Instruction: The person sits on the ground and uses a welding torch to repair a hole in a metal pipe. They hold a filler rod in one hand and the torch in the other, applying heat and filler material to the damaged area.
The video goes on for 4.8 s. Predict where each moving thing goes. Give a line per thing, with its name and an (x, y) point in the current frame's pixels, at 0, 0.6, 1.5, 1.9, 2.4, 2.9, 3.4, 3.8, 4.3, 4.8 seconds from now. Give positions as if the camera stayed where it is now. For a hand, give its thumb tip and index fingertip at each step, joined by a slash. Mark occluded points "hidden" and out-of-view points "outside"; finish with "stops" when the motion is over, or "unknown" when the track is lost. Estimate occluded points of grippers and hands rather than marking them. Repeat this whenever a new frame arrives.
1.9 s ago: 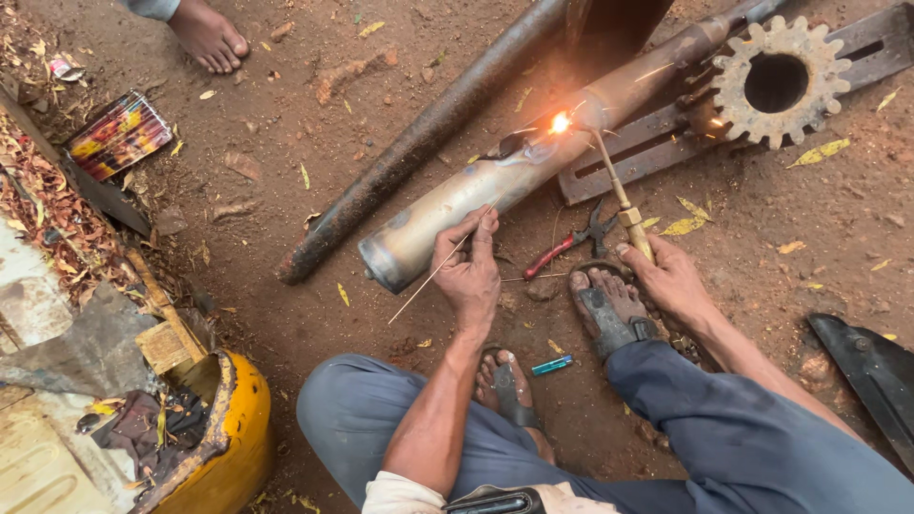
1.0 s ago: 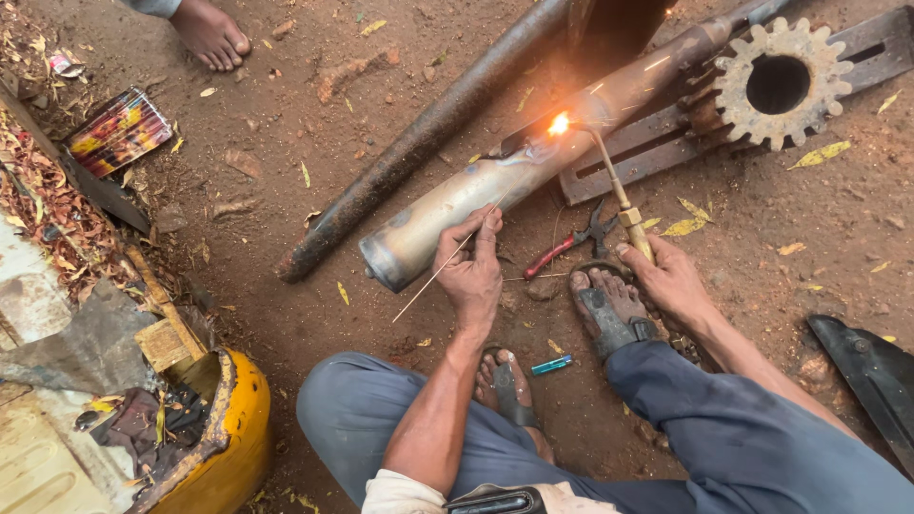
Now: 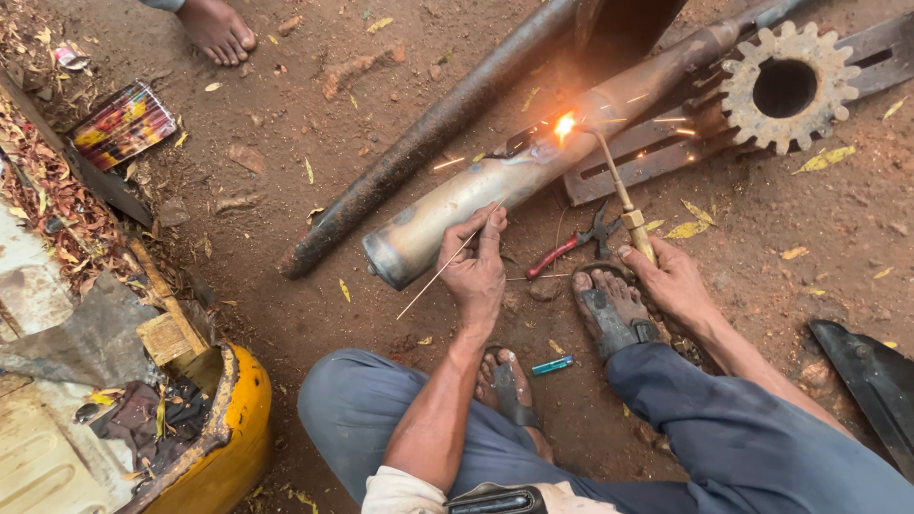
thin metal filler rod: (466, 244) (466, 244) (468, 241) (468, 241) (468, 242) (470, 242) (470, 242) (468, 240) (443, 230) (437, 233)
left hand: (494, 221)/(488, 218) (494, 220)/(487, 217) (496, 218)/(490, 215) (495, 219)/(489, 217) (494, 220)/(488, 217) (498, 221)/(491, 217) (497, 220)/(491, 218) (492, 222)/(484, 219) (468, 221)/(445, 217) (458, 223)/(442, 218)

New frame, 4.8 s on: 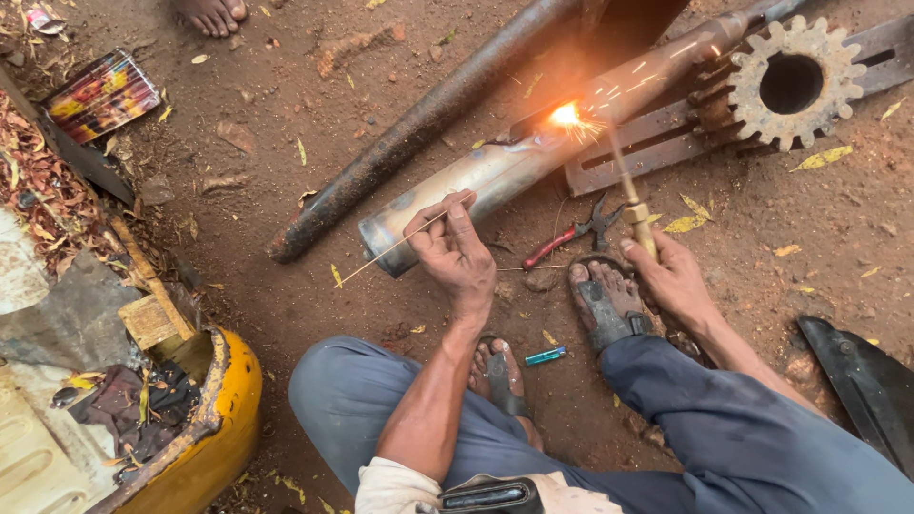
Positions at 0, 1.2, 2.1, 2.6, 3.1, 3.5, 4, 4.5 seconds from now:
brass gas welding torch: (636, 211) (616, 223) stops
thin metal filler rod: (436, 218) (435, 240) (441, 240) stops
left hand: (458, 209)/(442, 204) (447, 237)/(438, 233) (450, 239)/(442, 235) (451, 235)/(442, 229) stops
right hand: (630, 246)/(630, 254) (606, 264)/(624, 276) (609, 255)/(618, 260) stops

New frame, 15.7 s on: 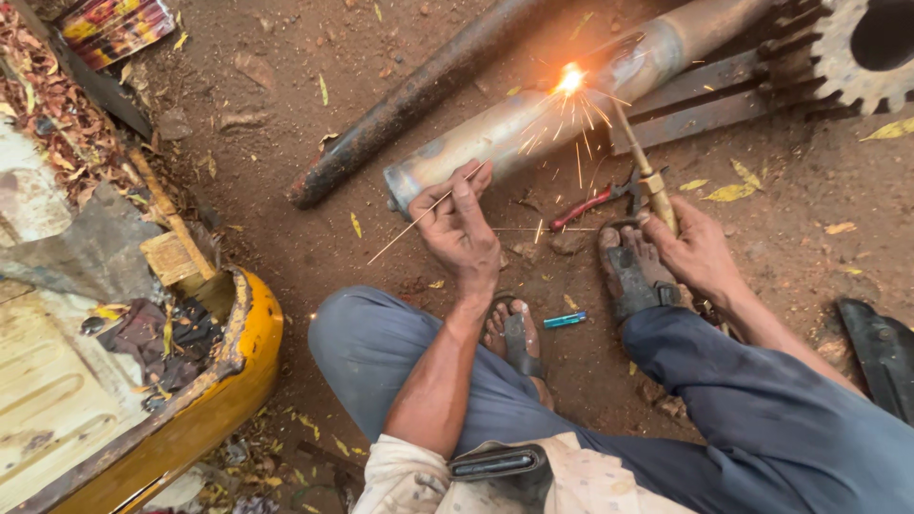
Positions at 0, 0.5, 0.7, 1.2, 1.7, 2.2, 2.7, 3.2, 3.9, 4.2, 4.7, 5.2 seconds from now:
thin metal filler rod: (466, 178) (477, 181) (477, 177) (478, 179) (482, 179) stops
left hand: (464, 186)/(452, 183) (480, 183)/(471, 181) (478, 184)/(468, 181) (482, 185)/(472, 180) (483, 185)/(474, 182) (483, 185)/(476, 181) (485, 183)/(477, 180) (485, 183)/(475, 181) (486, 185)/(478, 182) (489, 184)/(482, 182) stops

